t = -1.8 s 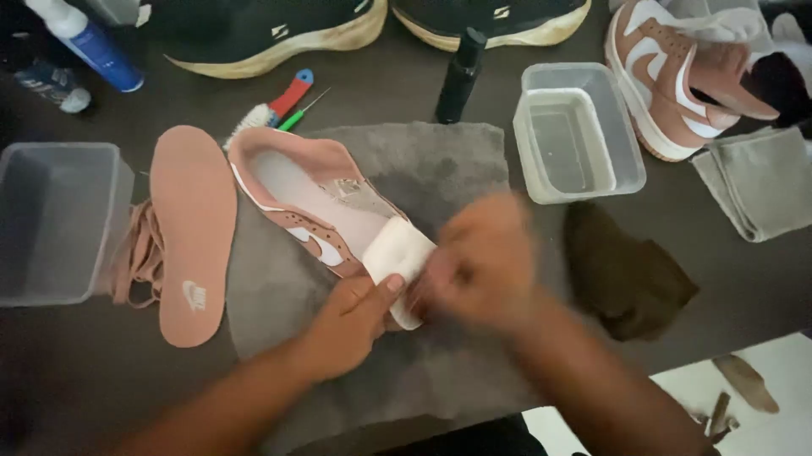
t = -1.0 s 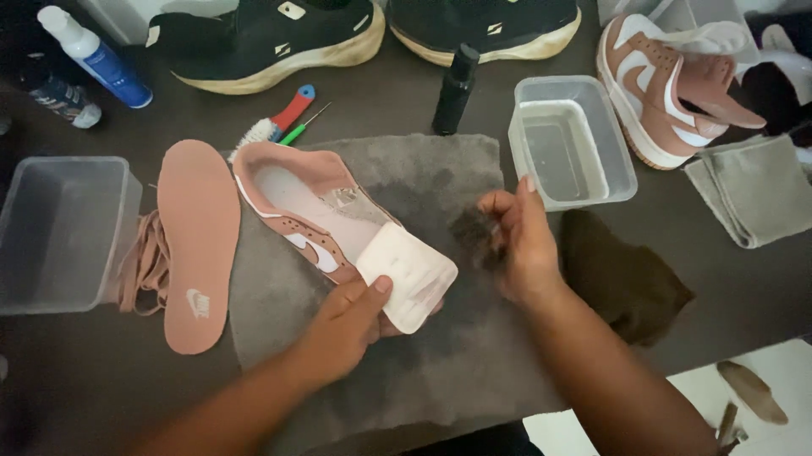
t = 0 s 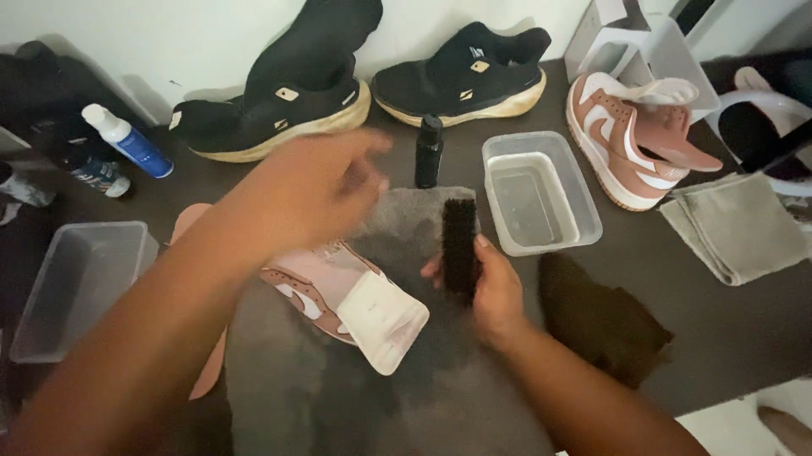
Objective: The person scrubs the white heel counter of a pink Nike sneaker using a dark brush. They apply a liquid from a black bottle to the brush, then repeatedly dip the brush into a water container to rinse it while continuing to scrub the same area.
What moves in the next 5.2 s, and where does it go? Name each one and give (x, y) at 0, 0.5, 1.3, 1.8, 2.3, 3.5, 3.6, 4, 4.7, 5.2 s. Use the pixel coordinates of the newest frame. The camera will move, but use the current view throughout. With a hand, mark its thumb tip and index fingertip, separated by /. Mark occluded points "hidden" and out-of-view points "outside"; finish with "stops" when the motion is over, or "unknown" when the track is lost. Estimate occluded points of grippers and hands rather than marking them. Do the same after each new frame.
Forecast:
small black bottle: (429, 152) (432, 151) (443, 134) (454, 166) (446, 162) (440, 153) (440, 152) (441, 148) (441, 147) (437, 156)
left hand: (380, 183)/(388, 146) (426, 157)/(429, 106) (460, 160)/(446, 123) (453, 174)/(464, 149) (454, 176)/(470, 174) (456, 174)/(468, 180) (455, 173)/(469, 181) (453, 158)/(473, 176) (461, 165)/(473, 177) (445, 166)/(458, 168)
right hand: (479, 239)/(442, 250) (480, 241)/(445, 244) (489, 240)/(455, 231) (483, 239)/(448, 235) (473, 240)/(445, 245) (474, 238)/(444, 240) (477, 238)/(447, 238) (472, 239)/(445, 245) (469, 241)/(442, 244) (476, 241)/(447, 238)

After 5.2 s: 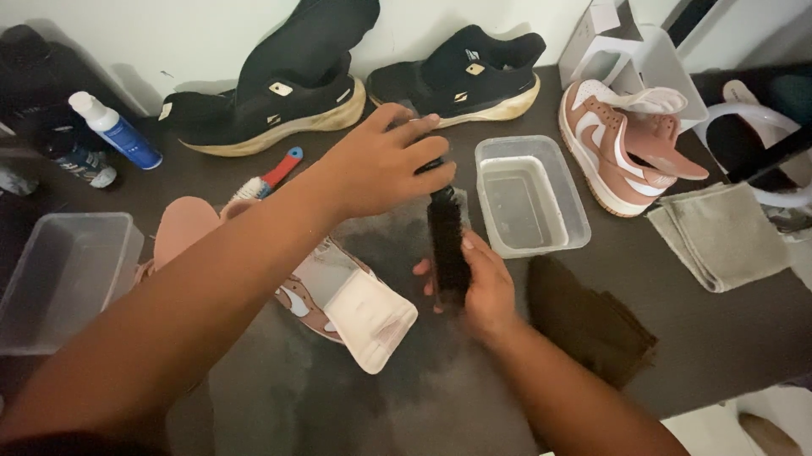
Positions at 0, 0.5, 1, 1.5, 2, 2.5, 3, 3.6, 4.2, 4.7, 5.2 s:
pink and white unlaced Nike sneaker: (324, 281) (324, 281) (324, 281) (324, 281) (324, 281) (324, 281) (324, 281) (301, 278) (297, 279) (300, 271) (300, 269)
wooden brush with dark bristles: (448, 252) (450, 252) (449, 252) (445, 251) (447, 248) (433, 257) (429, 259) (423, 266) (378, 297) (364, 297) (377, 273)
small black bottle: (426, 157) (413, 154) (378, 139) stops
left hand: (434, 167)/(446, 170) (422, 173)/(427, 139) (387, 132)/(382, 112) (386, 133)/(372, 113) (335, 178)/(296, 215) (380, 369)/(361, 274) (378, 310)/(355, 264) (346, 345)/(338, 347) (379, 337)/(379, 344) (373, 342)/(379, 347) (372, 340)/(386, 332)
right hand: (464, 243)/(435, 239) (466, 245)/(438, 238) (464, 245)/(438, 238) (460, 247)/(435, 228) (463, 244)/(443, 222) (446, 253)/(424, 235) (443, 253)/(421, 240) (435, 281)/(430, 234) (397, 307)/(372, 291) (361, 294)/(399, 318) (396, 290)/(374, 270)

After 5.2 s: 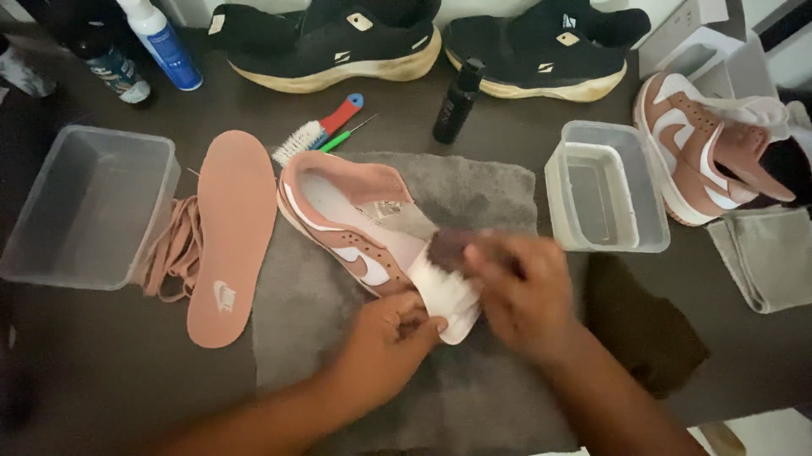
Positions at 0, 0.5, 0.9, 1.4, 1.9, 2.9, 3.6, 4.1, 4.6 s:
wooden brush with dark bristles: (469, 255) (463, 258) (463, 254) (473, 253) (473, 266) (446, 327) (440, 328) (443, 326) (725, 227)
left hand: (441, 322)/(453, 315) (441, 325)/(449, 321) (440, 322)/(448, 321) (440, 320)/(453, 307) (439, 325)/(450, 315) (426, 322)/(440, 315) (429, 328)/(438, 318) (422, 326)/(434, 321) (432, 323)/(439, 306)
right hand: (483, 276)/(472, 253) (465, 267)/(470, 252) (471, 259)/(466, 271) (479, 276)/(476, 251) (465, 275)/(487, 316) (458, 355)/(441, 335) (451, 356)/(435, 340) (451, 353)/(438, 337) (759, 251)/(726, 221)

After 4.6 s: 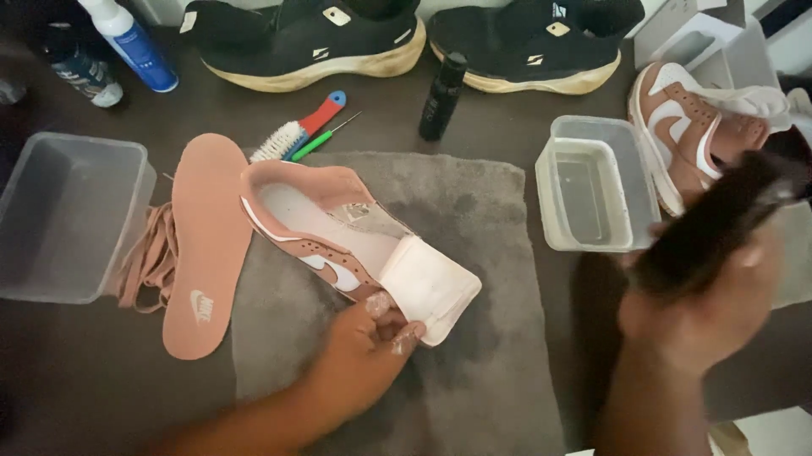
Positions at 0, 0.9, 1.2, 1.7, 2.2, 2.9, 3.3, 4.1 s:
wooden brush with dark bristles: (717, 225) (752, 192) (690, 184) (617, 196) (610, 203) stops
right hand: (752, 252)/(719, 219) (777, 223)/(743, 197) (690, 205)/(716, 183) (616, 210)/(634, 186) (610, 211)/(621, 192) stops

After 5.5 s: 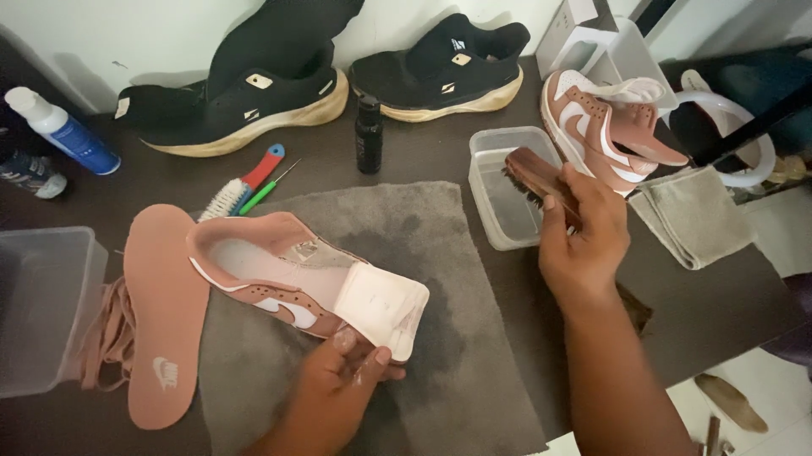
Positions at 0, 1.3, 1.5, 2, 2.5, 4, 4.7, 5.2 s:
wooden brush with dark bristles: (544, 185) (543, 187) (543, 187) (550, 183) (552, 184) (574, 180) (552, 187) (578, 175)
right hand: (555, 199)/(569, 169) (556, 200)/(569, 172) (555, 201)/(568, 172) (566, 198)/(591, 162) (568, 200)/(581, 168) (583, 204)/(654, 169) (567, 198)/(570, 181) (586, 205)/(635, 156)

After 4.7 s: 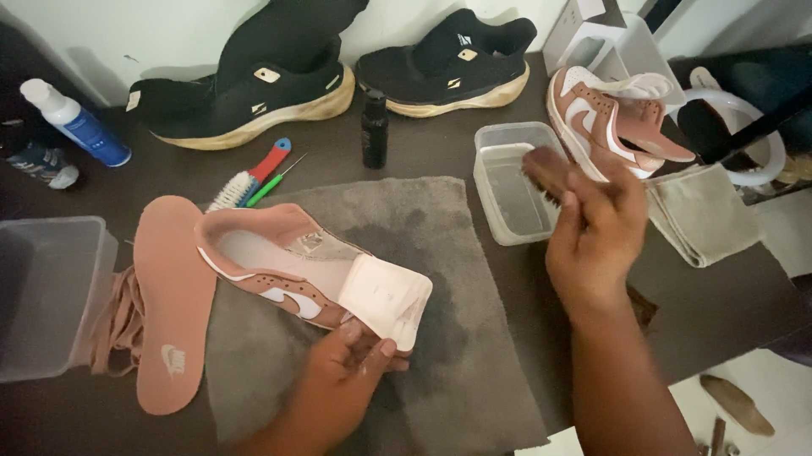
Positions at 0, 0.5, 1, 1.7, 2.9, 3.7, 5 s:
wooden brush with dark bristles: (557, 181) (582, 167) (582, 168) (409, 297) (409, 331) (429, 293) (439, 286)
right hand: (572, 192)/(576, 174) (590, 197)/(641, 147) (597, 197)/(607, 162) (439, 321)/(430, 281) (436, 353)/(404, 313) (440, 317)/(419, 272) (447, 312)/(434, 262)

